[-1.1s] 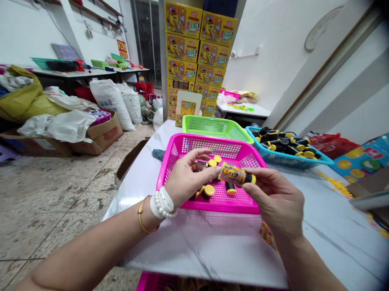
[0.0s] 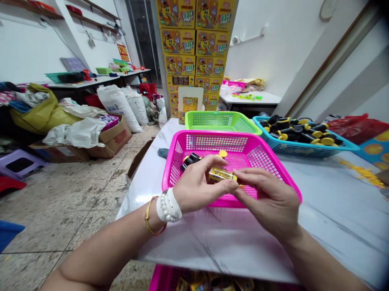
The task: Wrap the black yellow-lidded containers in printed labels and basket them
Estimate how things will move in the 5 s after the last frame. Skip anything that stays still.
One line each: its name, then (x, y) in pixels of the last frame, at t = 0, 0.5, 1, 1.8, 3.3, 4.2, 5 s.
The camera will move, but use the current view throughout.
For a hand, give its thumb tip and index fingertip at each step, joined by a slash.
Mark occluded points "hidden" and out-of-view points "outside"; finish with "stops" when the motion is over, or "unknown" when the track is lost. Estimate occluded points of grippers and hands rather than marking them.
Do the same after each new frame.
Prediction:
black container with yellow lid: (224, 176) (228, 177) (237, 190) (233, 192) (236, 169) (230, 177) (232, 196)
yellow printed label sleeve: (221, 175) (227, 177) (234, 188) (231, 190) (233, 168) (227, 176) (231, 195)
left hand: (237, 181)/(231, 172) (241, 186)/(235, 173) (241, 180)/(236, 186) (242, 181)/(231, 188) (240, 165)/(232, 165) (235, 175)/(226, 178) (238, 180)/(227, 193)
right hand: (233, 188)/(234, 175) (235, 185)/(237, 172) (243, 195)/(245, 186) (242, 199)/(245, 192) (240, 178)/(244, 167) (238, 184)/(233, 170) (236, 201)/(236, 192)

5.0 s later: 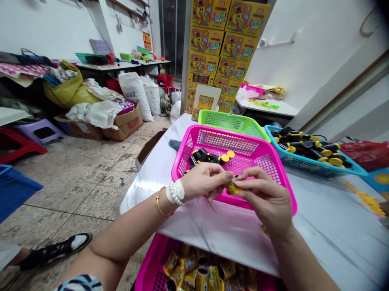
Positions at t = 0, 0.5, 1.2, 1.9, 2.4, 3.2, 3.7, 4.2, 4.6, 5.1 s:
black container with yellow lid: (233, 188) (225, 252) hidden hidden hidden hidden hidden hidden hidden hidden
yellow printed label sleeve: (232, 187) (224, 250) hidden hidden hidden hidden hidden hidden hidden hidden
black container with yellow lid: hidden (238, 184) (238, 184) (238, 184) (238, 184) (238, 184) (238, 184) (238, 184) (245, 166) (240, 172)
yellow printed label sleeve: hidden hidden (276, 228) (231, 189) (239, 182) (233, 175) (228, 171) (224, 170) (220, 165) (221, 166)
left hand: (241, 174)/(228, 185) (238, 195)/(233, 177) (247, 201)/(243, 198) (237, 187)/(226, 194) (231, 174)/(229, 179) (237, 182)/(230, 178) (235, 180)/(234, 174) (227, 168)/(227, 172) (222, 161)/(220, 167) (218, 158)/(220, 167)
right hand: (235, 193)/(237, 184) (236, 267)/(230, 263) (284, 239)/(282, 234) (234, 187)/(235, 190) (247, 174)/(242, 183) (240, 177)/(237, 181) (237, 175)/(234, 183) unknown

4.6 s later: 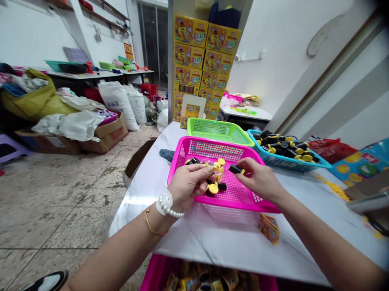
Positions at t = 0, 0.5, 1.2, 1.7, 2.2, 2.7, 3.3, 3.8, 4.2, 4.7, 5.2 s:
black container with yellow lid: (236, 170) (234, 177) (235, 180) (231, 183) (239, 176) (235, 180) (240, 179) (233, 177) (232, 186) (244, 179) (242, 182)
yellow printed label sleeve: (216, 172) (217, 173) (216, 178) (214, 176) (217, 171) (219, 175) (205, 167) (217, 173) (217, 179) (224, 180) (220, 175)
left hand: (217, 169)/(216, 174) (213, 166)/(215, 174) (213, 167)/(212, 178) (209, 166)/(211, 173) (213, 166)/(212, 174) (218, 167)/(214, 174) (216, 164)/(207, 170) (219, 168)/(217, 176) (217, 168)/(217, 178) (222, 173)/(219, 178) (216, 169)/(216, 174)
right hand: (236, 176)/(235, 170) (234, 182)/(231, 170) (238, 184)/(238, 173) (230, 190)/(232, 176) (242, 179)/(242, 171) (234, 183)/(236, 176) (238, 186)/(245, 173) (233, 183)/(238, 174) (229, 193)/(232, 181) (241, 183)/(249, 173) (242, 186)/(246, 176)

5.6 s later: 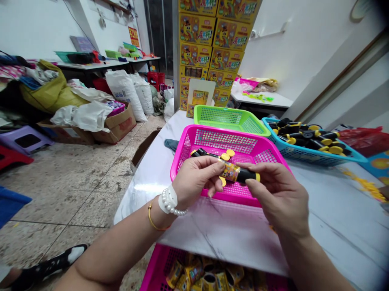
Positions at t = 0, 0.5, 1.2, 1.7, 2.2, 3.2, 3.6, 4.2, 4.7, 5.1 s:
black container with yellow lid: (246, 175) (249, 182) (231, 183) (231, 180) (231, 178) (245, 202) outside outside hidden hidden
yellow printed label sleeve: (230, 171) (230, 174) (227, 182) (227, 178) (229, 178) (242, 199) outside outside hidden hidden
left hand: (228, 162)/(226, 170) (241, 185)/(230, 155) (247, 192)/(236, 180) (240, 180)/(232, 177) (239, 184)/(237, 169) (258, 196)/(236, 204) outside (234, 265)/(233, 289) (259, 290)/(253, 280) (272, 261)/(257, 243)
right hand: (245, 181)/(250, 172) (244, 193)/(255, 177) (236, 193)/(241, 180) (238, 193)/(242, 179) (238, 189)/(242, 176) (247, 210)/(252, 195) outside outside (290, 232)/(287, 235) (284, 237)/(283, 232)

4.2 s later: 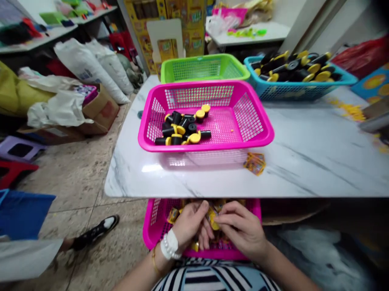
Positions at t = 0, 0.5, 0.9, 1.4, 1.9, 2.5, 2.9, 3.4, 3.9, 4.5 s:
black container with yellow lid: (205, 134) (205, 134) (205, 134) (205, 134) (205, 134) (205, 134) (205, 134) (211, 125) (220, 183) (215, 188)
yellow printed label sleeve: hidden (255, 161) (255, 163) (255, 162) (230, 182) (212, 195) (191, 193) (187, 189) (199, 186) (198, 185)
left hand: (209, 200)/(213, 216) (223, 210)/(223, 206) (235, 189)/(227, 181) (231, 183)/(225, 177) (229, 181)/(229, 186) (208, 199)/(209, 199) (190, 190)/(192, 198) (183, 188)/(184, 193) (198, 183)/(196, 184) (195, 179)/(195, 186)
right hand: (223, 224)/(217, 222) (259, 167)/(256, 170) (252, 172)/(252, 168) (256, 163)/(255, 163) (234, 183)/(234, 175) (220, 188)/(218, 195) (203, 176)/(203, 181) (211, 134)/(205, 127) (217, 189)/(217, 173) (208, 195)/(214, 181)

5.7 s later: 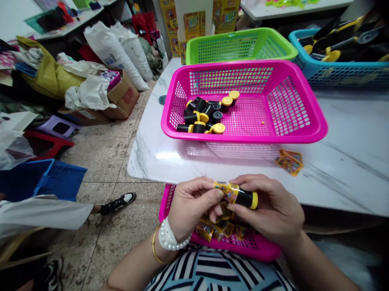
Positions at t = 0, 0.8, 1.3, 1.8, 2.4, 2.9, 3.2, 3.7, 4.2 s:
black container with yellow lid: (244, 198) (232, 192) (234, 191) (240, 187) (237, 179) (236, 190) (238, 192) (241, 205) (242, 216)
yellow printed label sleeve: (227, 192) (223, 191) (227, 192) (236, 186) (234, 178) (233, 190) (234, 191) (238, 204) (240, 215)
left hand: (224, 189)/(221, 193) (236, 203)/(233, 184) (237, 205)/(236, 181) (248, 200)/(248, 180) (249, 192)/(245, 173) (241, 199)/(239, 185) (244, 203)/(241, 189) (241, 200)/(240, 198) (239, 200)/(239, 205)
right hand: (231, 203)/(243, 190) (239, 202)/(241, 187) (237, 202)/(239, 188) (244, 198)/(249, 184) (243, 189)/(246, 175) (242, 199)/(246, 185) (247, 200)/(244, 192) (248, 215)/(247, 202) (248, 221)/(250, 213)

